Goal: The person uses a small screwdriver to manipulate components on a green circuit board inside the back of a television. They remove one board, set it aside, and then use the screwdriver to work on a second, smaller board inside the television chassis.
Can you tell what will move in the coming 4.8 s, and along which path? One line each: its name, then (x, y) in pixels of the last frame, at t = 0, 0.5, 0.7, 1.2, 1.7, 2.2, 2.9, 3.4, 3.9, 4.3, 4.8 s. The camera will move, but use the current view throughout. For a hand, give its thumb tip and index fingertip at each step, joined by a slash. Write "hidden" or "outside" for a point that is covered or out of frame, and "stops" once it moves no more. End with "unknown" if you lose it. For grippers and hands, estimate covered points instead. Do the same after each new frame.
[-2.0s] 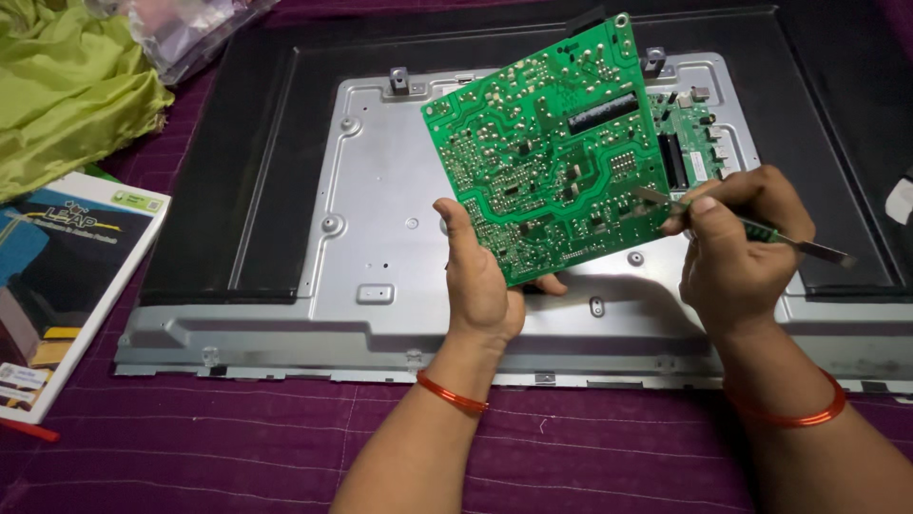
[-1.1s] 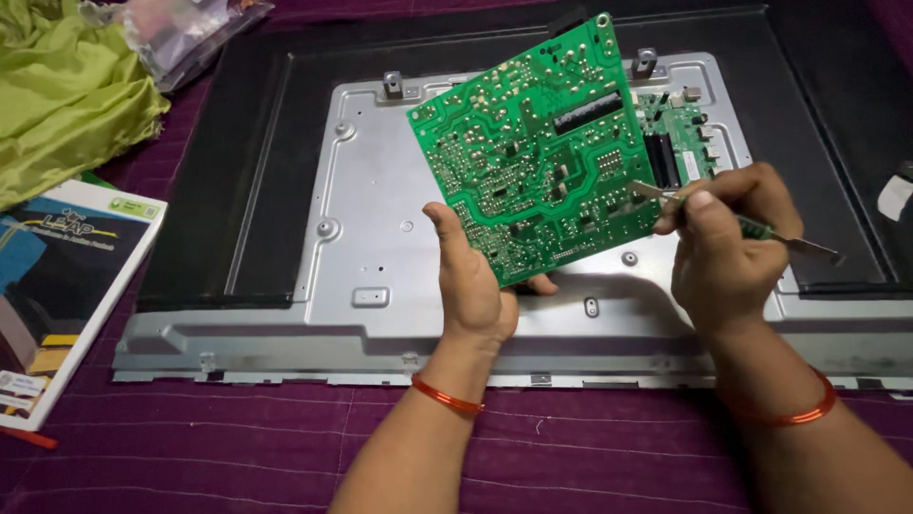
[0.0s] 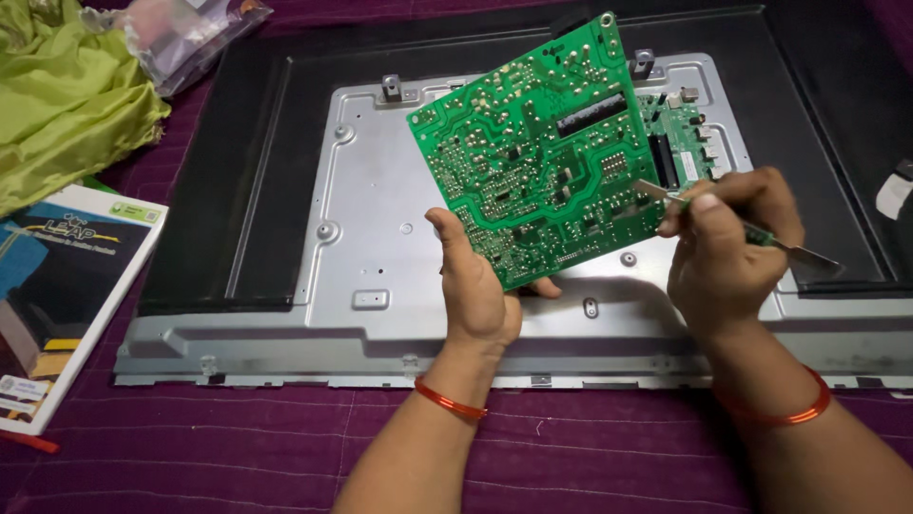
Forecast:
green-handled metal pry tool: (738, 228) (739, 222) (736, 222) (732, 220) (741, 226) (733, 223) (739, 224) (733, 223) (735, 229) (734, 230) (718, 231)

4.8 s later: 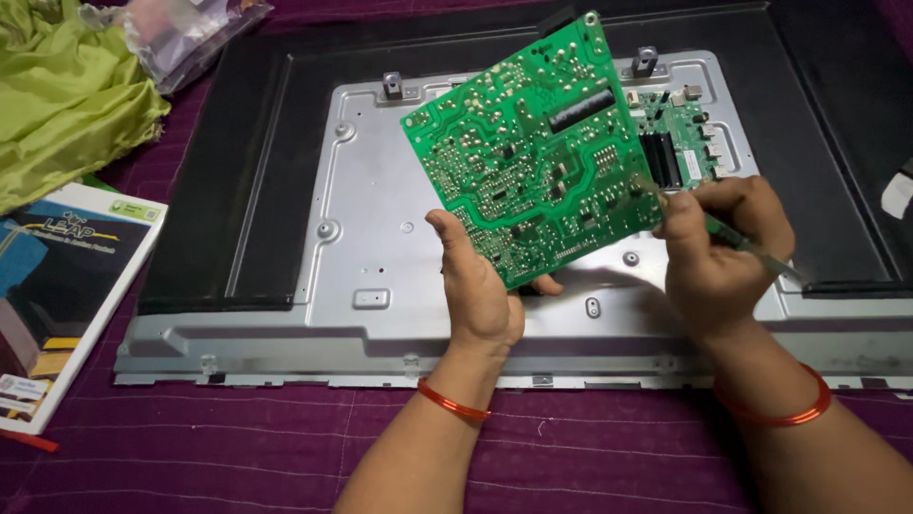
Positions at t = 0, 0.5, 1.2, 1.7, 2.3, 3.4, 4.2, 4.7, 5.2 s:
large green circuit board: (532, 153) (543, 156) (555, 160) (562, 164) (569, 174) (602, 171) (526, 150) (549, 150) (551, 152)
green-handled metal pry tool: (720, 230) (734, 232) (744, 223) (733, 193) (692, 190) (732, 193) (691, 262) (701, 263) (686, 273)
left hand: (427, 218)/(492, 184) (433, 217)/(501, 182) (440, 216)/(505, 180) (445, 217)/(511, 185) (457, 205)/(526, 176) (598, 310)/(611, 249) (551, 255)/(567, 219) (560, 269)/(576, 227) (560, 269)/(574, 226)
right hand: (684, 194)/(691, 215) (708, 198)/(704, 215) (717, 185)/(711, 207) (708, 163)/(698, 145) (661, 182)/(661, 147) (701, 163)/(693, 150) (670, 274)/(653, 222) (662, 267)/(635, 247) (647, 269)/(627, 259)

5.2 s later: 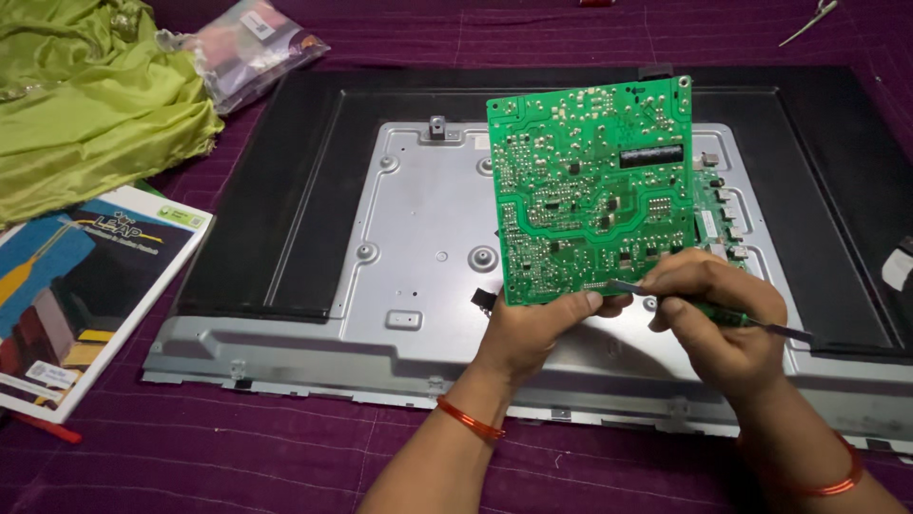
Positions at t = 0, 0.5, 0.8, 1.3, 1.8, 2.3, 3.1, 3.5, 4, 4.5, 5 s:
green-handled metal pry tool: (709, 310) (735, 296) (723, 300) (708, 303) (705, 291) (706, 300) (703, 292) (693, 284) (698, 292) (704, 272) (691, 291)
right hand: (672, 304)/(653, 293) (712, 291)/(685, 284) (691, 297)/(666, 286) (674, 295)/(654, 286) (677, 286)/(654, 276) (672, 292)/(651, 284) (673, 284)/(652, 277) (671, 282)/(651, 269) (670, 288)/(648, 280) (689, 265)/(666, 263) (658, 287)/(640, 282)

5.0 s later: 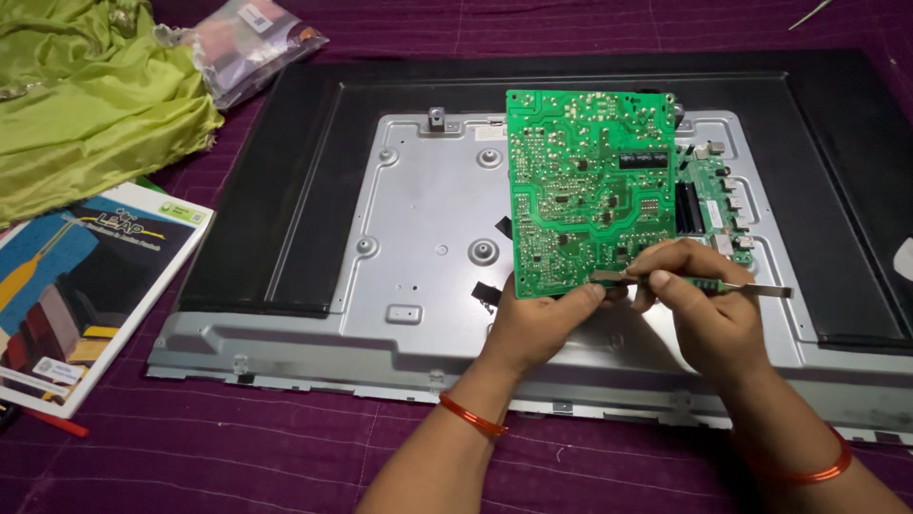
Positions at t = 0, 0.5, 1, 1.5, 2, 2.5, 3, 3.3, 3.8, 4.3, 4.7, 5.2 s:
large green circuit board: (593, 191) (605, 195) (635, 208) (665, 225) (654, 219) (637, 211) (599, 195) (590, 191) (573, 185) (574, 187) (571, 187) (565, 184)
green-handled metal pry tool: (692, 284) (673, 281) (669, 281) (666, 282) (664, 271) (648, 281) (650, 280) (658, 265) (666, 262) (684, 246) (697, 233) (708, 229)
left hand: (595, 288)/(608, 266) (605, 290)/(615, 263) (618, 308)/(629, 281) (630, 328)/(643, 293) (627, 326)/(639, 292) (619, 309)/(629, 281) (600, 287)/(610, 263) (590, 286)/(598, 249) (582, 275)/(591, 251) (583, 279)/(594, 254) (581, 276)/(589, 250) (577, 275)/(588, 247)
right hand: (658, 281)/(640, 276) (657, 286)/(643, 243) (656, 291)/(665, 264) (650, 291)/(658, 265) (660, 283)/(665, 265) (640, 291)/(646, 271) (642, 286)/(644, 268) (655, 278)/(655, 261) (663, 274)/(664, 259) (679, 254)/(681, 242) (690, 246)/(697, 237) (704, 236)/(707, 232)

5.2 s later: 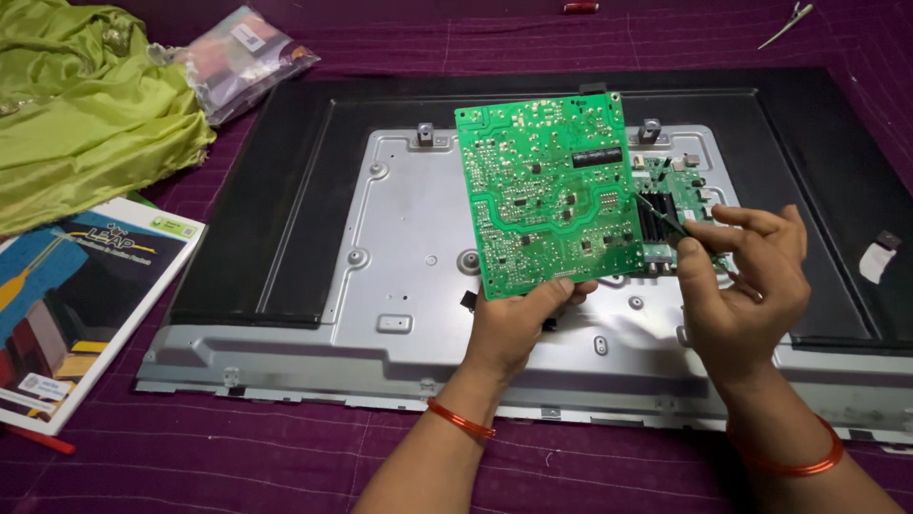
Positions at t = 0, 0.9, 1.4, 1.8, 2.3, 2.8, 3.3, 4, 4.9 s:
large green circuit board: (549, 194) (572, 196) (614, 214) (613, 215) (613, 216) (598, 212) (579, 206) (569, 200) (590, 208)
green-handled metal pry tool: (686, 237) (684, 248) (732, 223) (712, 226) (718, 221) (704, 228) (702, 228) (712, 217) (721, 214)
left hand: (563, 282)/(573, 255) (568, 293)/(575, 256) (585, 312)/(592, 273) (582, 313)/(592, 272) (584, 314)/(594, 273) (577, 308)/(586, 273) (566, 302)/(574, 263) (565, 296)/(574, 259) (575, 304)/(587, 267)
right hand: (682, 243)/(686, 240) (688, 267)/(692, 237) (739, 247)/(740, 208) (713, 245)/(717, 209) (718, 235)/(722, 200) (709, 239)/(705, 217) (709, 241)/(699, 226) (720, 232)/(715, 205) (725, 231)/(718, 207)

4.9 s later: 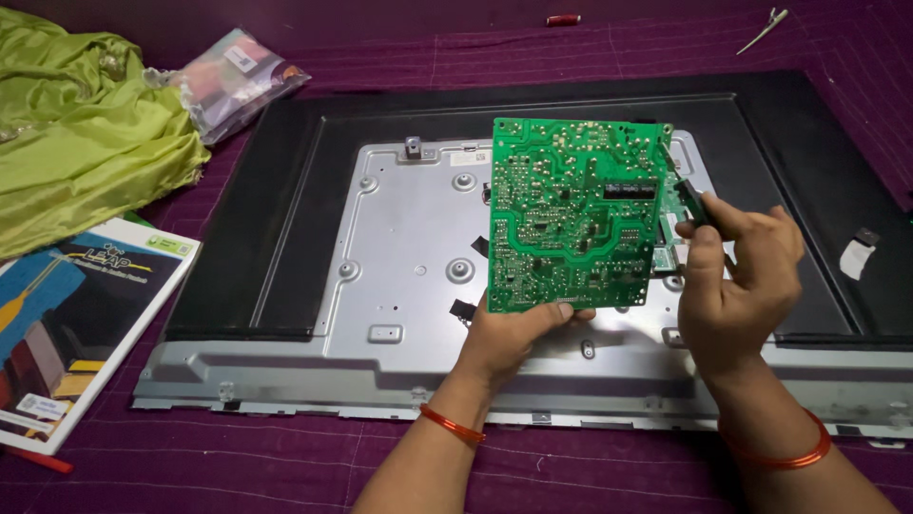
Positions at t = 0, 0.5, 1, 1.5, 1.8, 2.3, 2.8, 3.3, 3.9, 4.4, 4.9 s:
large green circuit board: (576, 214) (585, 221) (594, 226) (623, 248) (624, 248) (614, 242) (598, 233) (589, 228) (584, 224) (583, 223) (574, 221)
green-handled metal pry tool: (702, 217) (716, 212) (696, 226) (647, 242) (651, 243) (661, 237) (656, 243) (657, 242) (654, 244) stops
left hand: (565, 308)/(575, 272) (570, 314)/(581, 282) (570, 318)/(579, 277) (586, 338)/(596, 307) (586, 337)/(596, 307) (579, 331)/(588, 292) (572, 321)/(583, 287) (566, 318)/(573, 278) (565, 314)/(578, 285) (565, 312)/(577, 283) (560, 308)/(572, 280)
right hand: (706, 233)/(699, 210) (720, 223)/(718, 198) (702, 245)/(704, 214) (650, 258)/(650, 232) (657, 258)/(657, 233) (666, 253)/(661, 224) (659, 255)/(652, 232) (663, 253)/(654, 233) (656, 257)/(648, 236) stops

